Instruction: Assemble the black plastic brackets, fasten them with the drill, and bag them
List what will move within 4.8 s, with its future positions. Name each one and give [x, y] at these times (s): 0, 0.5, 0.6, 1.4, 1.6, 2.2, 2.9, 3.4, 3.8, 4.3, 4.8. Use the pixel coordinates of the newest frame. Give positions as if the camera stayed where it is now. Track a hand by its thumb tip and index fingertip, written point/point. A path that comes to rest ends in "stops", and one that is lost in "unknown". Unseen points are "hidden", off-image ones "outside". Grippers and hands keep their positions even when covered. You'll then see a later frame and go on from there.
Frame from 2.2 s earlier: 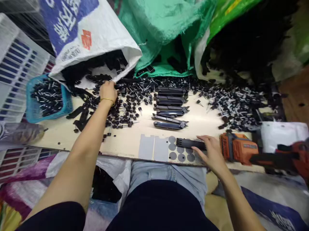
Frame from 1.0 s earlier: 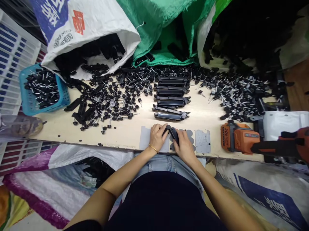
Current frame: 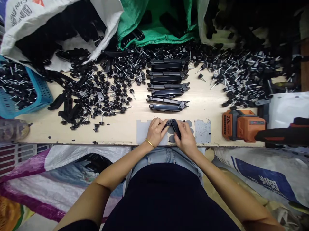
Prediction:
black plastic bracket body: [175, 128] [176, 127] [177, 126] [178, 124] [177, 122] [179, 121] [183, 129] [182, 130] [185, 138] [182, 133] [186, 138]
short black plastic link: [168, 124] [169, 123] [169, 122] [166, 124] [168, 121] [170, 122] [172, 122] [171, 121] [171, 120] [184, 155] [184, 165]
forked black plastic arm: hidden hidden hidden hidden hidden hidden hidden [218, 88] [202, 93] [223, 111] [227, 114]
left hand: [169, 126]/[170, 120] [168, 124]/[168, 118] [169, 125]/[169, 119] [169, 123]/[168, 119] [172, 121]/[173, 117] [174, 120]/[173, 118] [171, 122]/[175, 116] [170, 123]/[172, 114] [182, 131]/[183, 133] [182, 132]/[181, 130] [186, 137]/[184, 138]
right hand: [176, 133]/[173, 120] [176, 133]/[173, 119] [176, 133]/[174, 119] [177, 131]/[174, 116] [177, 131]/[174, 115] [177, 130]/[175, 114] [247, 41]/[260, 37] [219, 98]/[222, 99] [211, 105]/[210, 104] [200, 128]/[199, 129] [205, 128]/[205, 132]

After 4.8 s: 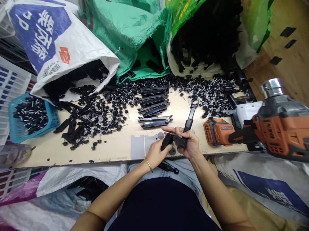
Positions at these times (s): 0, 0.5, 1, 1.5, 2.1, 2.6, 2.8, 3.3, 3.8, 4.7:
black plastic bracket body: [167, 142] [166, 145] [172, 148] [169, 142] [160, 135] [162, 135] [163, 134] [154, 132] stops
short black plastic link: [170, 169] [168, 170] [180, 171] [169, 166] [148, 150] [148, 149] [149, 148] [145, 142] stops
forked black plastic arm: [190, 120] [182, 121] [184, 121] [187, 124] [181, 131] [183, 131] [184, 130] [179, 131] stops
black knob screw: hidden hidden hidden hidden hidden hidden hidden [182, 89] [175, 126] hidden
small black knob: hidden hidden hidden hidden hidden hidden hidden hidden [128, 113] [140, 130]
left hand: [171, 145]/[170, 146] [169, 147]/[169, 144] [172, 152]/[172, 143] [167, 147]/[167, 143] [162, 141]/[163, 133] [164, 140]/[163, 134] [164, 141]/[163, 134] [146, 124]/[148, 119] [131, 115]/[129, 110] [139, 130]/[141, 127]
right hand: [181, 133]/[182, 136] [174, 130]/[175, 137] [175, 131]/[179, 138] [178, 128]/[175, 135] [167, 141]/[166, 133] [167, 142]/[166, 134] [168, 143]/[166, 135] [179, 90]/[181, 90] [173, 128]/[175, 124] [169, 139]/[164, 130]

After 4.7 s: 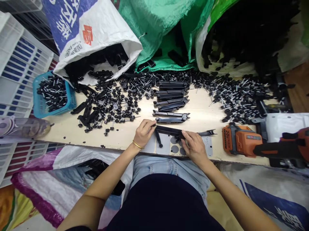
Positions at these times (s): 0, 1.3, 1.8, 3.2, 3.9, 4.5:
black plastic bracket body: [168, 131] [162, 128] [170, 132] [188, 150] stops
short black plastic link: [158, 139] [158, 132] hidden [188, 174] [190, 173] [187, 171]
forked black plastic arm: [198, 135] [191, 131] [191, 132] [211, 124] [217, 123] [215, 125]
left hand: [154, 125]/[156, 123] [161, 138]/[153, 125] [168, 133]/[172, 126] [184, 155]/[184, 148] [191, 136]/[193, 138] [191, 140]/[192, 135]
right hand: [184, 140]/[181, 130] [164, 132]/[153, 124] [181, 156]/[174, 156] [200, 127]/[193, 139] [205, 127]/[195, 135] [203, 129]/[192, 136]

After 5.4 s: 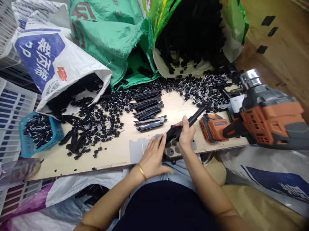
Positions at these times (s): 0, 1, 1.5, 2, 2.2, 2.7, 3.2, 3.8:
orange cordless drill: [257, 121] [257, 121] [257, 121] [258, 120] [258, 120] [181, 101] [178, 94] [176, 100]
black plastic bracket body: [170, 135] [154, 169] [166, 154] [151, 135] [148, 133] stops
left hand: [172, 168]/[167, 132] [148, 177]/[153, 179] [170, 162]/[169, 145] [167, 141]/[165, 128] [166, 136]/[166, 123] [161, 99]/[158, 93] [163, 99]/[157, 97] [163, 104]/[160, 102]
right hand: [183, 116]/[177, 126] [149, 182]/[162, 189] unknown

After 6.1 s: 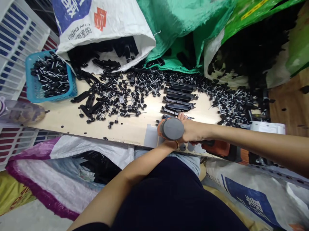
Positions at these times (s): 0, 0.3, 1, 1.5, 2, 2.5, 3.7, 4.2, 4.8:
orange cordless drill: hidden [207, 134] [235, 94] [238, 105] [229, 105] [233, 118] [229, 136] [244, 145] [264, 157]
left hand: [185, 130]/[190, 119] [190, 137]/[190, 125] [186, 94]/[185, 85] [186, 93]/[184, 83] [187, 94]/[186, 84] [183, 103]/[184, 91] [181, 118]/[185, 108] [178, 128]/[181, 117] [186, 135]/[188, 132]

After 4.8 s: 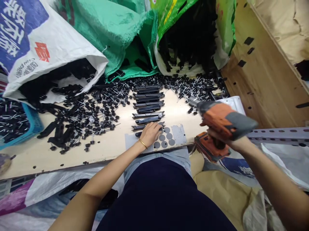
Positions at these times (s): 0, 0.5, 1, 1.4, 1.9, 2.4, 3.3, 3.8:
orange cordless drill: [222, 128] [228, 123] [234, 119] stops
black plastic bracket body: [147, 132] [147, 132] [147, 132] [147, 132] [151, 130] [143, 131] [146, 133] [144, 139]
bunch of folded black brackets: [148, 106] [148, 106] [148, 106] [148, 106] [149, 106] [149, 113] [160, 123] [152, 127]
left hand: [161, 131]/[162, 128] [160, 130]/[162, 128] [152, 120]/[152, 112] [154, 118]/[152, 107] [143, 127]/[157, 135] [134, 122]/[142, 124] [150, 117]/[145, 124] [141, 125]/[139, 122]

